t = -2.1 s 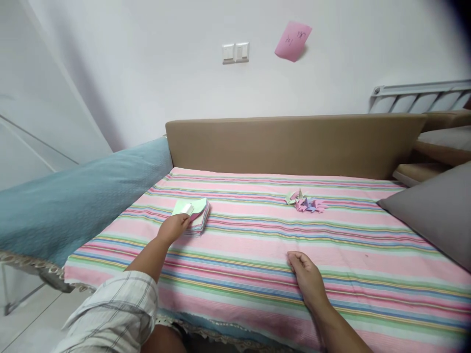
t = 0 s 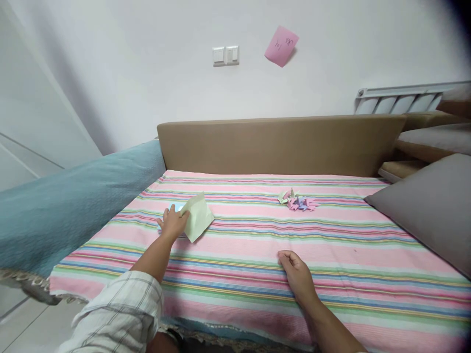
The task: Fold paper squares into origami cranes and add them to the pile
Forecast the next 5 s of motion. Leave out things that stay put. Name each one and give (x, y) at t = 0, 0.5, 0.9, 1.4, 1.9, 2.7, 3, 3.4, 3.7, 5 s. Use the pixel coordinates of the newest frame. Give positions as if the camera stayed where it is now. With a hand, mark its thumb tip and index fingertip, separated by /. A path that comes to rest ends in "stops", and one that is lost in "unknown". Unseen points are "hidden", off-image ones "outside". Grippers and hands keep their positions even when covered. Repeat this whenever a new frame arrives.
light green paper square: (197, 217) (251, 252) (258, 269) (259, 270) (258, 269) (258, 262) stops
left hand: (188, 211)/(185, 212) (240, 276)/(249, 254) (258, 303)/(268, 275) (243, 289)/(240, 271) (232, 279)/(230, 272) (234, 269)/(230, 270) (246, 280)/(259, 273) (272, 312)/(268, 273) (272, 312)/(267, 275) unknown
right hand: (280, 253)/(278, 257) (276, 264)/(275, 249) (285, 278)/(270, 266) (288, 276)/(276, 267) (288, 274)/(279, 268) (283, 268)/(287, 277) (281, 268)/(287, 276) (281, 265)/(287, 275) (280, 267)/(288, 276) (274, 258)/(278, 267)

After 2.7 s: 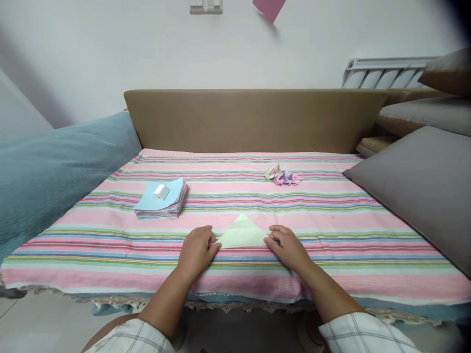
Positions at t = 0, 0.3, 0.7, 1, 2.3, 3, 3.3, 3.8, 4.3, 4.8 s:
left hand: (219, 244)/(215, 245) (231, 252)/(243, 245) (255, 278)/(252, 245) (255, 278)/(251, 246) unknown
right hand: (267, 238)/(270, 246) (265, 239)/(270, 245) (264, 236)/(270, 244) (264, 238)/(271, 245) (258, 230)/(262, 239) (258, 232)/(260, 238) (258, 232)/(260, 238) (257, 232)/(261, 238) (269, 237)/(266, 234) (264, 252)/(251, 242)

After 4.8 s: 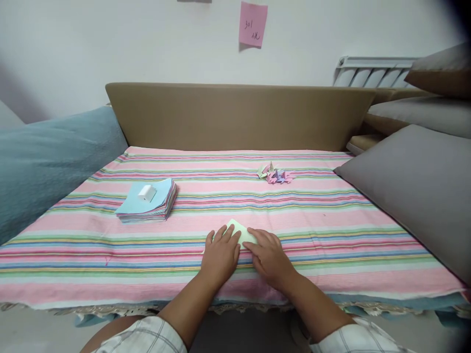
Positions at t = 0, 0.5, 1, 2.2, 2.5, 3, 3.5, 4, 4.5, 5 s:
left hand: (237, 245)/(242, 234) (237, 245)/(242, 233) (237, 244)/(242, 233) (232, 246)/(237, 232) (223, 247)/(229, 232) (204, 250)/(211, 233) (195, 248)/(205, 231) (236, 268)/(239, 249) (219, 269)/(221, 255) (202, 261)/(200, 262)
right hand: (256, 254)/(243, 245) (267, 253)/(253, 247) (283, 246)/(274, 250) (256, 257)/(240, 250) stops

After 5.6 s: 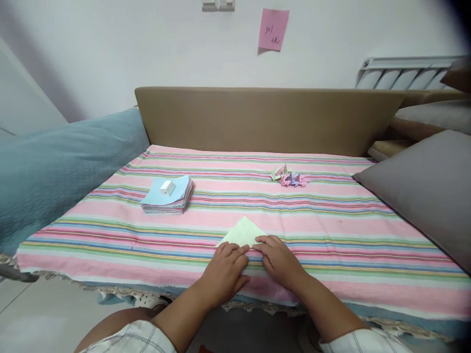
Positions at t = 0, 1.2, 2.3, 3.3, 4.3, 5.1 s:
light green paper square: (244, 232) (246, 233) (245, 234) (248, 235) (249, 250) (251, 232)
left hand: (248, 280)/(250, 266) (247, 278)/(250, 264) (225, 273)/(229, 258) (221, 247)/(223, 244) (217, 248)/(226, 248) (241, 256)/(248, 255)
right hand: (267, 255)/(252, 247) (290, 245)/(280, 250) (272, 250)/(259, 248) (271, 244)/(268, 228) (271, 235)/(263, 245) (276, 229)/(266, 230)

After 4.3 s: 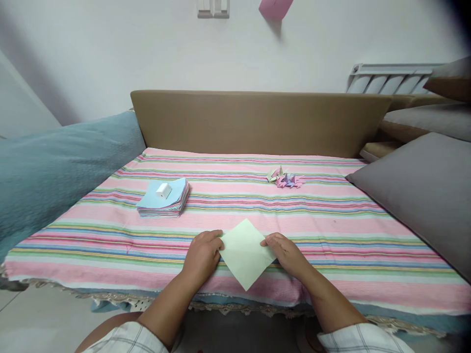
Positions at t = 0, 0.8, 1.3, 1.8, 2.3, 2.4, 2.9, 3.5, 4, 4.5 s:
light green paper square: (246, 252) (248, 234) (249, 241) (246, 243) (242, 243) (242, 243) (242, 246) (243, 243) (241, 234) (241, 233)
left hand: (214, 251)/(223, 250) (238, 258)/(245, 257) (222, 248)/(229, 251) (220, 249)/(226, 251) (215, 246)/(224, 245) (215, 247)/(225, 246) (238, 274)/(239, 244) (222, 253)/(225, 245) (215, 245)/(214, 245) (220, 241)/(214, 247)
right hand: (267, 236)/(260, 247) (272, 230)/(262, 232) (265, 249)/(264, 260) (266, 246)/(264, 245) (257, 254)/(248, 247) (256, 254)/(248, 248) (253, 259)/(246, 249) (263, 256)/(256, 243) (270, 243)/(264, 241) (266, 237)/(268, 244)

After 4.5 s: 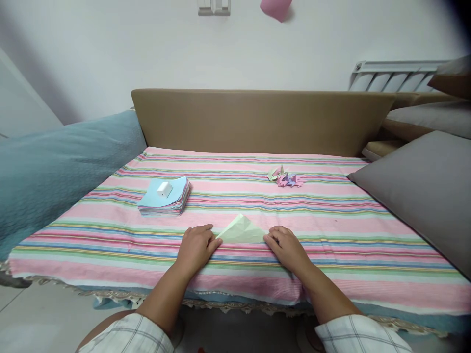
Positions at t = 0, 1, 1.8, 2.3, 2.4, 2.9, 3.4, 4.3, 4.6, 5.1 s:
left hand: (220, 240)/(214, 246) (227, 242)/(233, 241) (231, 251)/(242, 242) (234, 251)/(243, 242) (234, 251)/(243, 242) (231, 250)/(242, 243) (230, 250)/(242, 242) (219, 251)/(230, 243) (203, 251)/(217, 246) (200, 244)/(209, 241)
right hand: (266, 236)/(268, 243) (264, 235)/(272, 243) (265, 236)/(271, 242) (246, 254)/(243, 241) (246, 256)/(242, 242) (265, 248)/(261, 245) (286, 243)/(280, 246) (258, 254)/(250, 245) stops

